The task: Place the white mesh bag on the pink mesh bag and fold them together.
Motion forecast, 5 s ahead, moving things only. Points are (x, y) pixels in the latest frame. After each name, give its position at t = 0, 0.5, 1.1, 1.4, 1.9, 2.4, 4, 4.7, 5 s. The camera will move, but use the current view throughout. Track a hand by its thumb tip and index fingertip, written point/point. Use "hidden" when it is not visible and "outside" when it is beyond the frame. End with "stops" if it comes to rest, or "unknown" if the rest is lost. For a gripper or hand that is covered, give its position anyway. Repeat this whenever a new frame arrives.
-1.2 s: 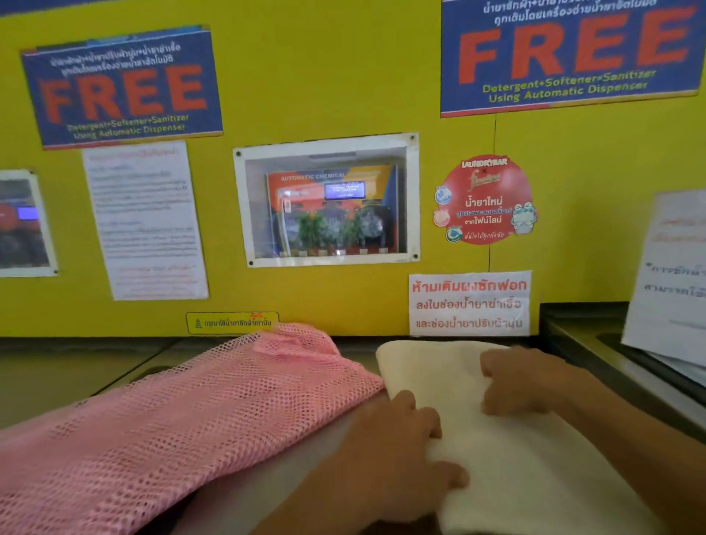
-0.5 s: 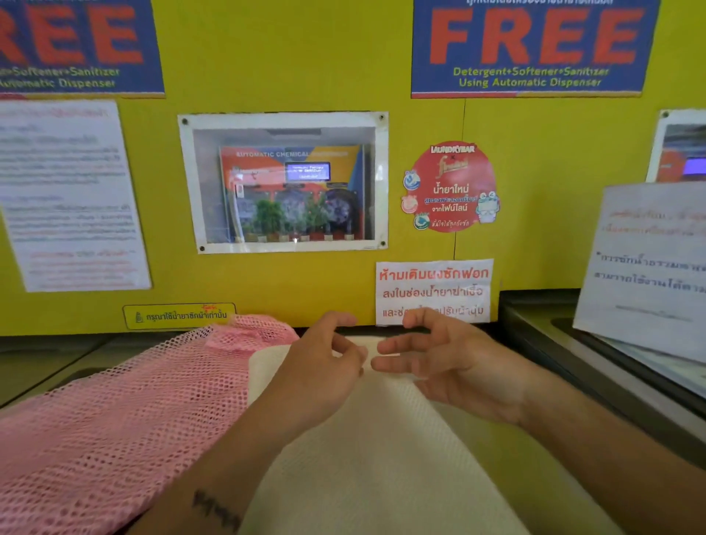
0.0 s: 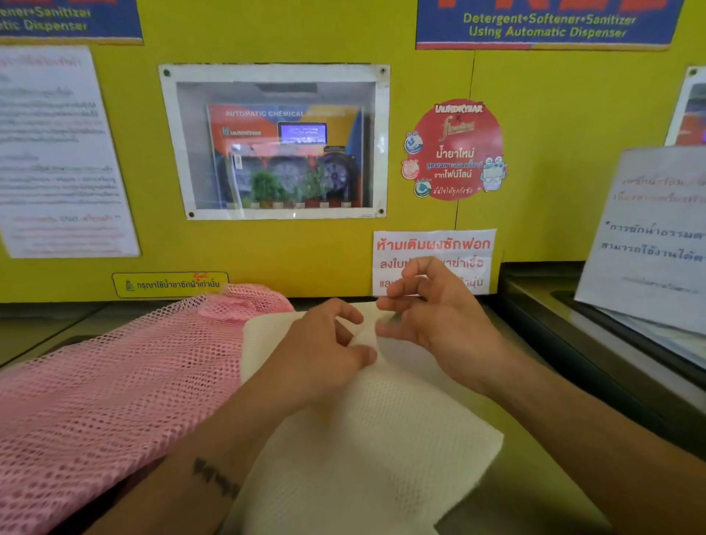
white mesh laundry bag: (370, 430) (325, 420) (361, 415) (357, 397) (117, 393) (60, 454) (109, 410) (114, 379) (265, 434)
pink mesh laundry bag: (116, 397) (116, 397) (116, 397) (116, 397) (116, 397) (116, 397) outside (50, 460) (105, 391)
left hand: (379, 348)/(366, 318) (295, 314)/(328, 248) (219, 363)/(238, 362) (217, 360)/(230, 318) outside outside outside outside outside/(5, 348)
right hand: (396, 333)/(397, 282) (357, 398)/(348, 378) (425, 359)/(425, 330) (431, 323)/(409, 306) (213, 314)/(213, 288) (98, 412)/(125, 375) outside unknown

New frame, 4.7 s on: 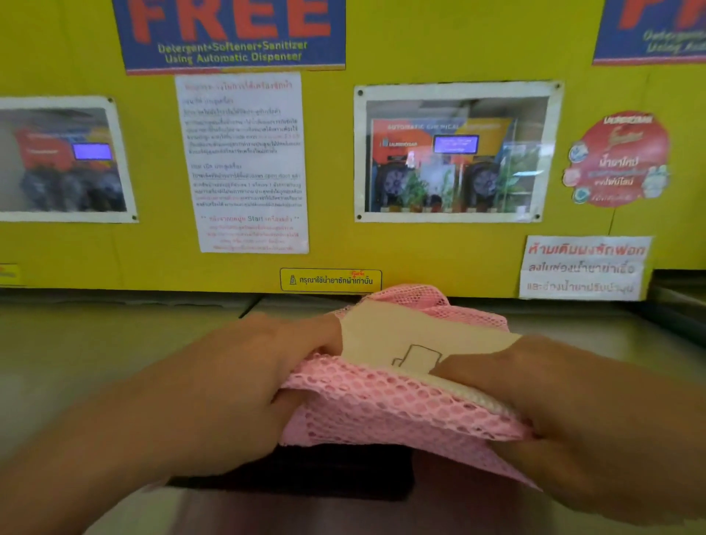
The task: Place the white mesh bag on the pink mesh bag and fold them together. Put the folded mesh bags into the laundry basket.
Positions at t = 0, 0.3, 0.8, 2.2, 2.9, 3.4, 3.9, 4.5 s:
white mesh laundry bag: (414, 347) (571, 400) (513, 341) (564, 413) (512, 447) (470, 476) hidden hidden
pink mesh laundry bag: (392, 408) (392, 359) (414, 336) (438, 355) (428, 363) (433, 423) hidden hidden
left hand: (323, 388)/(340, 364) (365, 326)/(371, 312) (398, 247)/(400, 229) (403, 346)/(375, 291) (394, 368)/(390, 300) (354, 427)/(350, 341) unknown

